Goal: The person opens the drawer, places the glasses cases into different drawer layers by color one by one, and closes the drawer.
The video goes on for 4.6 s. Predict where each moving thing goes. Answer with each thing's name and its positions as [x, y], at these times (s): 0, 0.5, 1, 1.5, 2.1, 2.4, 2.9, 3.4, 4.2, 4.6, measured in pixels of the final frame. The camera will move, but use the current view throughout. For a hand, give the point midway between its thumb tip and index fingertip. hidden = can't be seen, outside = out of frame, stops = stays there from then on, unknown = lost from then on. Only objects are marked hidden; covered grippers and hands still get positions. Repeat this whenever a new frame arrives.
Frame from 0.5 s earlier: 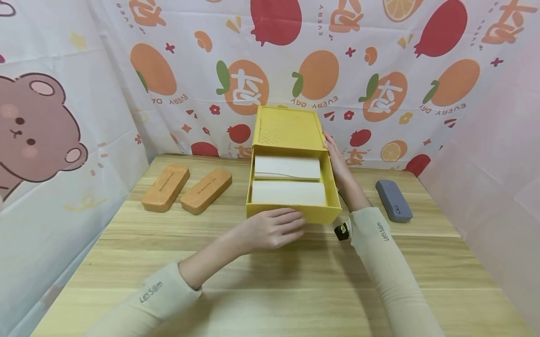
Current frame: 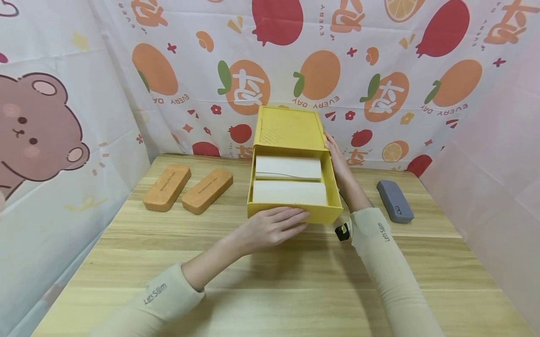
yellow drawer with white handle: [294, 212] [294, 207] [296, 200] [295, 194] [295, 186] [294, 182] [293, 176] [292, 170] [291, 162] [290, 159]
left hand: [288, 226] [287, 219] [288, 212] [287, 205] [286, 198] [285, 193] [282, 186] [282, 179] [280, 171] [280, 169]

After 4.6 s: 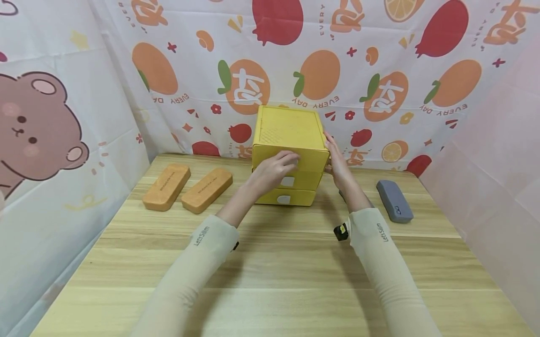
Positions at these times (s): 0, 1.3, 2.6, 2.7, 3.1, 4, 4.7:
left hand: [280, 168] [285, 175] [271, 181] [273, 181] stops

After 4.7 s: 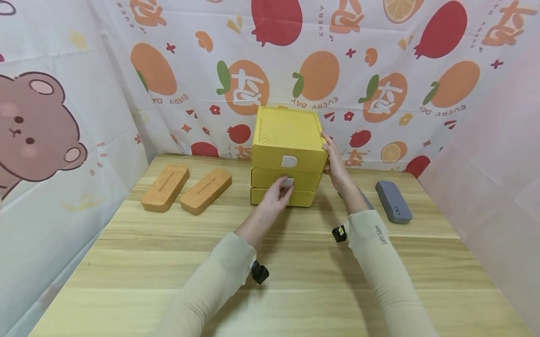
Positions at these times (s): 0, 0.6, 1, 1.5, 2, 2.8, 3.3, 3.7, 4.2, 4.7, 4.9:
yellow drawer with white handle: [286, 181] [287, 188] [286, 192] [286, 197] [287, 203] [287, 207] [287, 209] [287, 212] [288, 216] stops
left hand: [272, 177] [272, 185] [270, 191] [270, 196] [270, 202] [271, 207] [271, 210] [271, 214] [272, 219] stops

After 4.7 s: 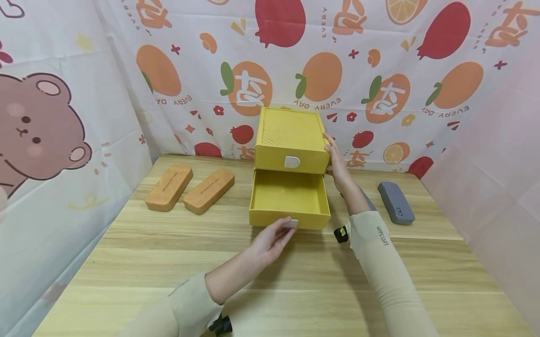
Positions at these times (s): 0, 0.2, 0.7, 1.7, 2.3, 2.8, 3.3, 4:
left hand: [273, 221] [273, 223] [274, 226] [272, 230] [275, 231] [291, 252] [249, 192] [210, 170]

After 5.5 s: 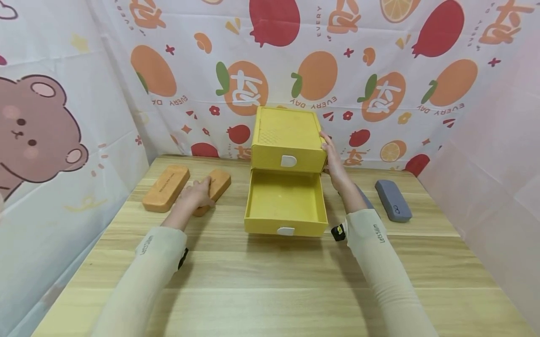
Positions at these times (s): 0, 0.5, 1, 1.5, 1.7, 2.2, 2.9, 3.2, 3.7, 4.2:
orange glasses case: [208, 192] [209, 193] [211, 196] [212, 196] [213, 194] [215, 191] [231, 190] [242, 192] [258, 191] [270, 192]
left hand: [197, 191] [197, 192] [198, 193] [200, 192] [199, 191] [201, 188] [217, 187] [228, 190] [244, 190] [258, 192]

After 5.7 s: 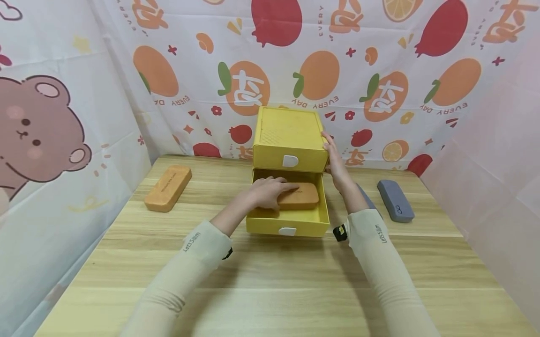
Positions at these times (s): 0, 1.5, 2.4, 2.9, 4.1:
left hand: [276, 200] [273, 190] [266, 188] [265, 188] [167, 171]

